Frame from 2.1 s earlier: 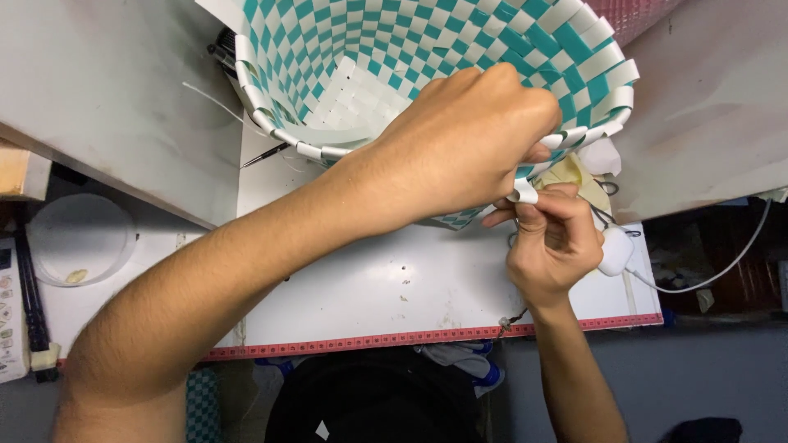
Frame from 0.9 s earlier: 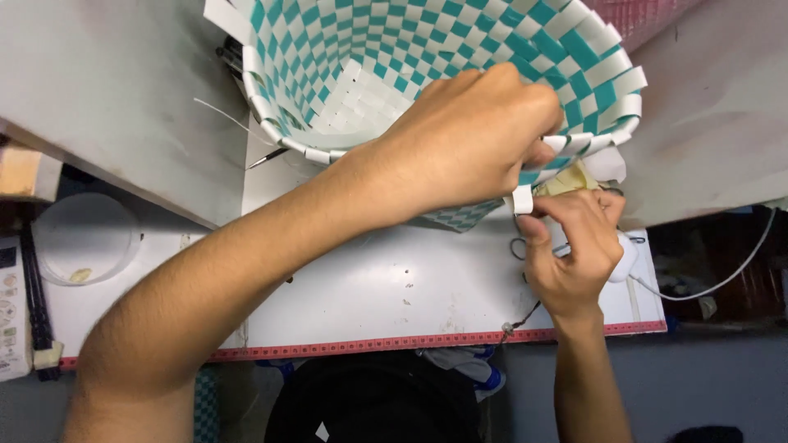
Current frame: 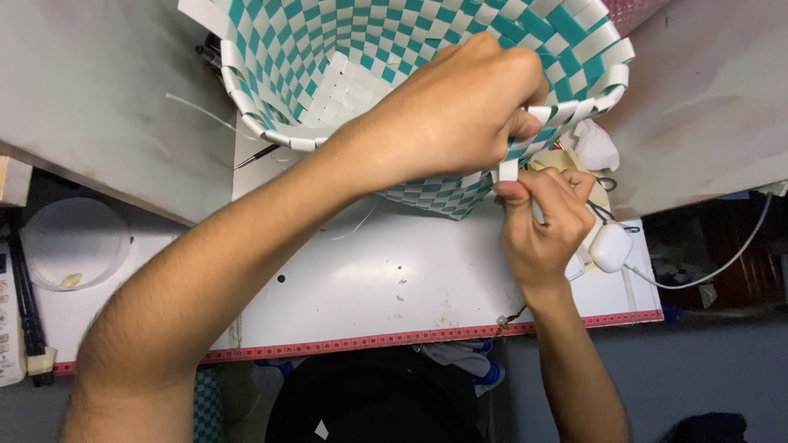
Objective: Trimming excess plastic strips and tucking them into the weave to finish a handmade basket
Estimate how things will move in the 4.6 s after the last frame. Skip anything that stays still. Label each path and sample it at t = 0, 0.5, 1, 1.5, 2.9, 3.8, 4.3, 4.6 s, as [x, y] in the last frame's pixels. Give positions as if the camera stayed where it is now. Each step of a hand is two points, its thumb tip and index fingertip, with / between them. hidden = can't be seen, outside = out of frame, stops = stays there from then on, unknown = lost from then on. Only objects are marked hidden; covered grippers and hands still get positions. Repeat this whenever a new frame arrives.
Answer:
white plastic strip: [507, 171] [509, 165] [508, 158] [513, 163] [517, 170] [512, 150] [517, 156] [515, 160]
left hand: [526, 119]/[481, 116] [521, 107]/[478, 106] [518, 102]/[479, 107] [521, 104]/[506, 100] [489, 121]/[503, 127] [517, 94]/[490, 101] [519, 98]/[501, 95] [509, 103]/[491, 112]
right hand: [506, 181]/[503, 193] [507, 179]/[500, 186] [515, 168]/[506, 184] [525, 190]/[509, 184] [505, 207]/[495, 185] [516, 153]/[512, 169] [509, 192]/[523, 171] [498, 203]/[511, 179]

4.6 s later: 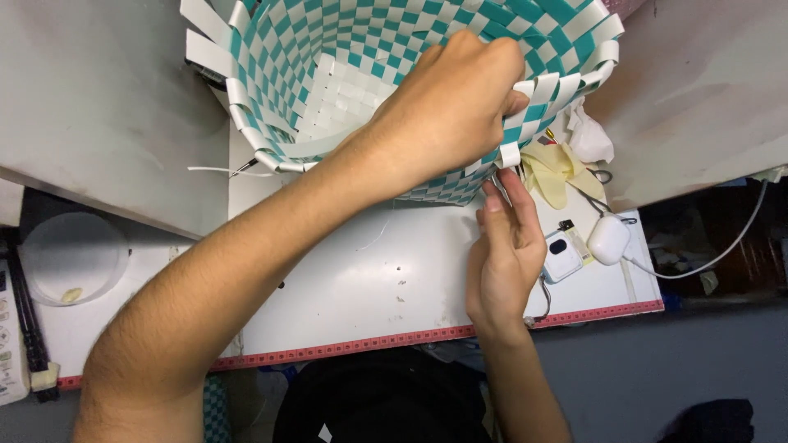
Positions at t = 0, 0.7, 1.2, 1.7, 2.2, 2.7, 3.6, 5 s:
white plastic strip: [510, 155] [509, 157] [493, 176] [495, 178] [503, 166] stops
left hand: [501, 99]/[483, 109] [492, 104]/[487, 110] [508, 102]/[476, 112] [507, 100]/[497, 113] [514, 91]/[491, 101] [515, 88]/[500, 91] [514, 87]/[506, 86] [533, 94]/[487, 92]
right hand: [494, 199]/[506, 174] [501, 173]/[505, 167] [497, 180]/[495, 183] [498, 180]/[504, 189] [531, 164]/[517, 175] [514, 168]/[517, 172] [504, 159]/[512, 155] [494, 170]/[504, 179]

